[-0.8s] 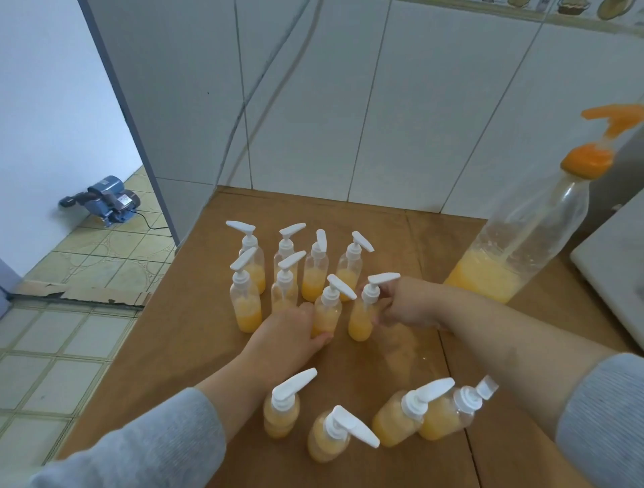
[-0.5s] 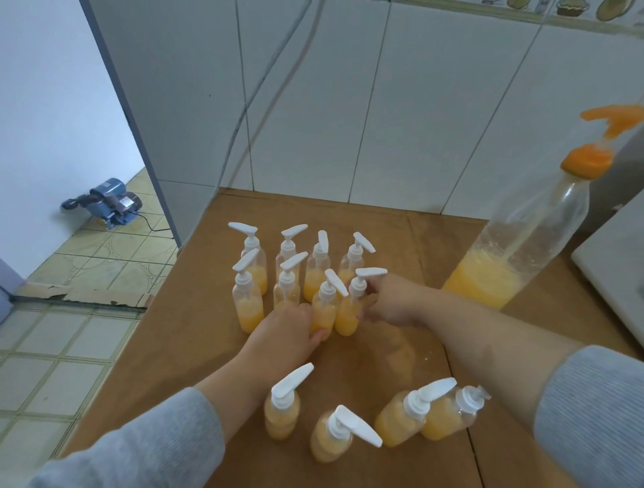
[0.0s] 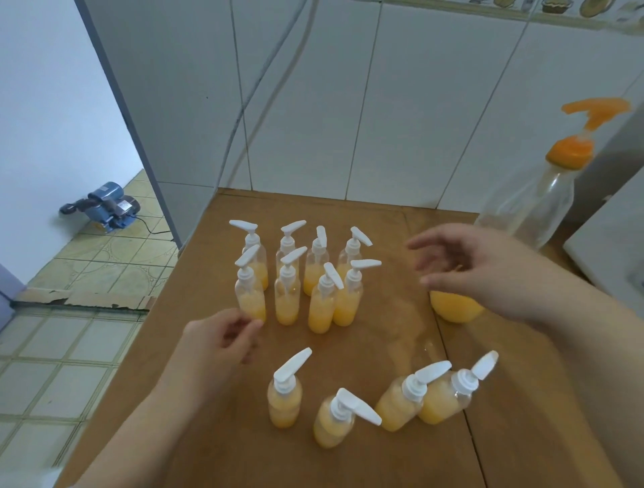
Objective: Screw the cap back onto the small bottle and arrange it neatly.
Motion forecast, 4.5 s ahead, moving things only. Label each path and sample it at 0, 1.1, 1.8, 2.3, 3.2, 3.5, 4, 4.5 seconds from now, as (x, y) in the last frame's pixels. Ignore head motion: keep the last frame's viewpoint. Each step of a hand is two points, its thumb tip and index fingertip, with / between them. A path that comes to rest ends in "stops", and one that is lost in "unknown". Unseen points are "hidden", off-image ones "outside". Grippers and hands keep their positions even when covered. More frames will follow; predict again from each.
small pump bottle with orange liquid: (285, 398) (238, 330) (239, 334) (239, 334) (239, 334) (239, 334) hidden hidden
small pump bottle with orange liquid: (335, 420) (286, 327) (288, 333) (288, 333) (288, 333) (288, 333) (288, 333) hidden
small pump bottle with orange liquid: (402, 401) (402, 401) (402, 401) (351, 368) (322, 332) (324, 334) (373, 359) (373, 359)
small pump bottle with orange liquid: (449, 395) (449, 395) (449, 395) (404, 381) (358, 338) (358, 337) (364, 343) (364, 343)
large bottle with orange pump: (516, 221) (516, 221) (516, 221) (516, 221) (516, 221) (516, 221) (516, 221) (495, 240)
left hand: (257, 322)/(259, 329) (250, 345)/(239, 317) (423, 435)/(384, 356) (363, 379)/(347, 347) (332, 345)/(318, 332) (331, 359)/(325, 355) (507, 162)/(444, 113) (548, 229)/(493, 185)
right hand: (418, 286)/(402, 251) (275, 338)/(290, 309) (433, 432)/(471, 375) (383, 398)/(395, 361) (344, 353)/(343, 329) (348, 358)/(347, 327) (500, 282)/(572, 253) (456, 276)/(495, 246)

